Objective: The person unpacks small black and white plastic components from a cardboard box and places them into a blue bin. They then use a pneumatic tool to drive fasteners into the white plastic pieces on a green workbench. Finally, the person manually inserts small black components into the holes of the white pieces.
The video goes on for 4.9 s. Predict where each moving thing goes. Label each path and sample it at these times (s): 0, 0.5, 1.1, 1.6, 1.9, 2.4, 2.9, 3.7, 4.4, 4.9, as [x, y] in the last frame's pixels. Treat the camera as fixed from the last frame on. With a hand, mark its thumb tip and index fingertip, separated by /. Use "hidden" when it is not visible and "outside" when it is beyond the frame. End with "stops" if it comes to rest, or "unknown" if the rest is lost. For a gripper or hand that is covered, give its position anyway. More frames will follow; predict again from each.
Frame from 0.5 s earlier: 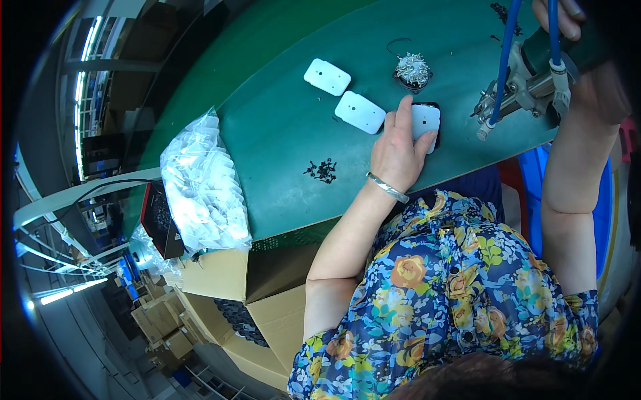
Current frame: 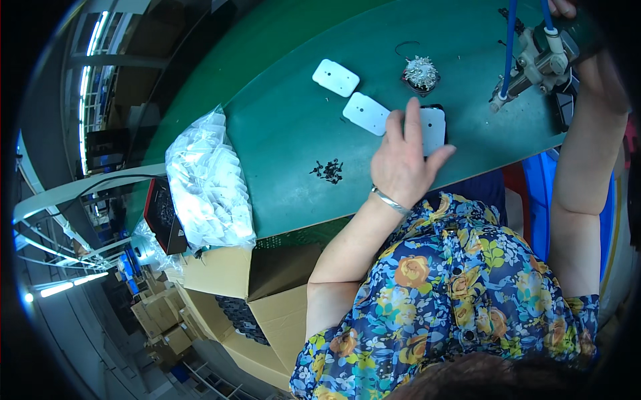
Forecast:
white plastic cover: [432, 130] [436, 130] [439, 153] [447, 144] [451, 150] [440, 169] [442, 176] stops
black housing with green circuit board: [437, 130] [444, 135] [432, 155] [418, 161] [407, 161] stops
pneumatic screwdriver with blue hoses: hidden [538, 32] [508, 34] stops
small black button insert: hidden hidden hidden [443, 139] [449, 144] [439, 166] [443, 172] stops
left hand: [442, 149]/[414, 100] [430, 153]/[431, 104] [437, 170]/[432, 116] [427, 184]/[412, 139] [418, 187]/[400, 148] [442, 181]/[434, 146] [444, 193]/[434, 157] [450, 198]/[439, 156] [446, 193]/[434, 151] [450, 195]/[434, 153]

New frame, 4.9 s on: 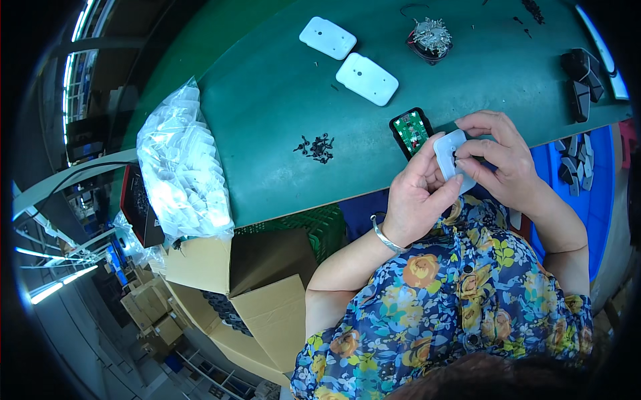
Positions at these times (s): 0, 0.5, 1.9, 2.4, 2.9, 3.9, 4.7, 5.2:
white plastic cover: [453, 160] [452, 162] [450, 162] [448, 159] [469, 139] [417, 176] [366, 183] [368, 178]
small black button insert: [455, 156] [451, 160] [451, 160] [447, 170] hidden hidden hidden hidden
left hand: [457, 180]/[440, 131] [450, 176]/[436, 134] [451, 183]/[436, 136] [450, 183]/[437, 136] [451, 165]/[457, 127] [412, 192]/[410, 163] [364, 195]/[352, 168] [365, 189]/[356, 160]
right hand: [466, 160]/[466, 150] [465, 167]/[457, 133] [467, 162]/[463, 146] [458, 173]/[454, 163] [502, 123]/[459, 110] [495, 49]/[490, 29] [338, 124]/[342, 116] [349, 120]/[355, 115]

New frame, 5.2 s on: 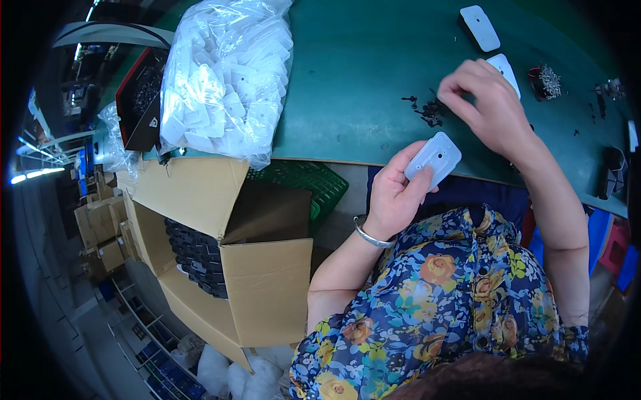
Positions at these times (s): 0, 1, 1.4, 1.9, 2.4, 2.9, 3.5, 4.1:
white plastic cover: [434, 161] [477, 177] [479, 179] [481, 180] [479, 181] [490, 186] [523, 168] [523, 175]
black housing with green circuit board: [504, 138] [504, 138] [504, 138] [504, 138] [504, 138] [504, 138] [504, 138] [509, 164]
small black button insert: [438, 94] [489, 174] [491, 177] [493, 180] [495, 184] [496, 187] [530, 166] [529, 170]
left hand: [429, 169]/[427, 140] [475, 185]/[478, 160] [474, 187]/[480, 166] [477, 189]/[483, 168] [474, 186]/[481, 171] [485, 190]/[488, 170] [473, 179]/[475, 123] [492, 198]/[477, 126]
right hand: [450, 102]/[455, 101] [506, 186]/[504, 172] [509, 192]/[508, 178] [508, 193]/[509, 184] [510, 197]/[508, 184] [520, 194]/[507, 157] [543, 151]/[520, 127] [541, 154]/[518, 136]

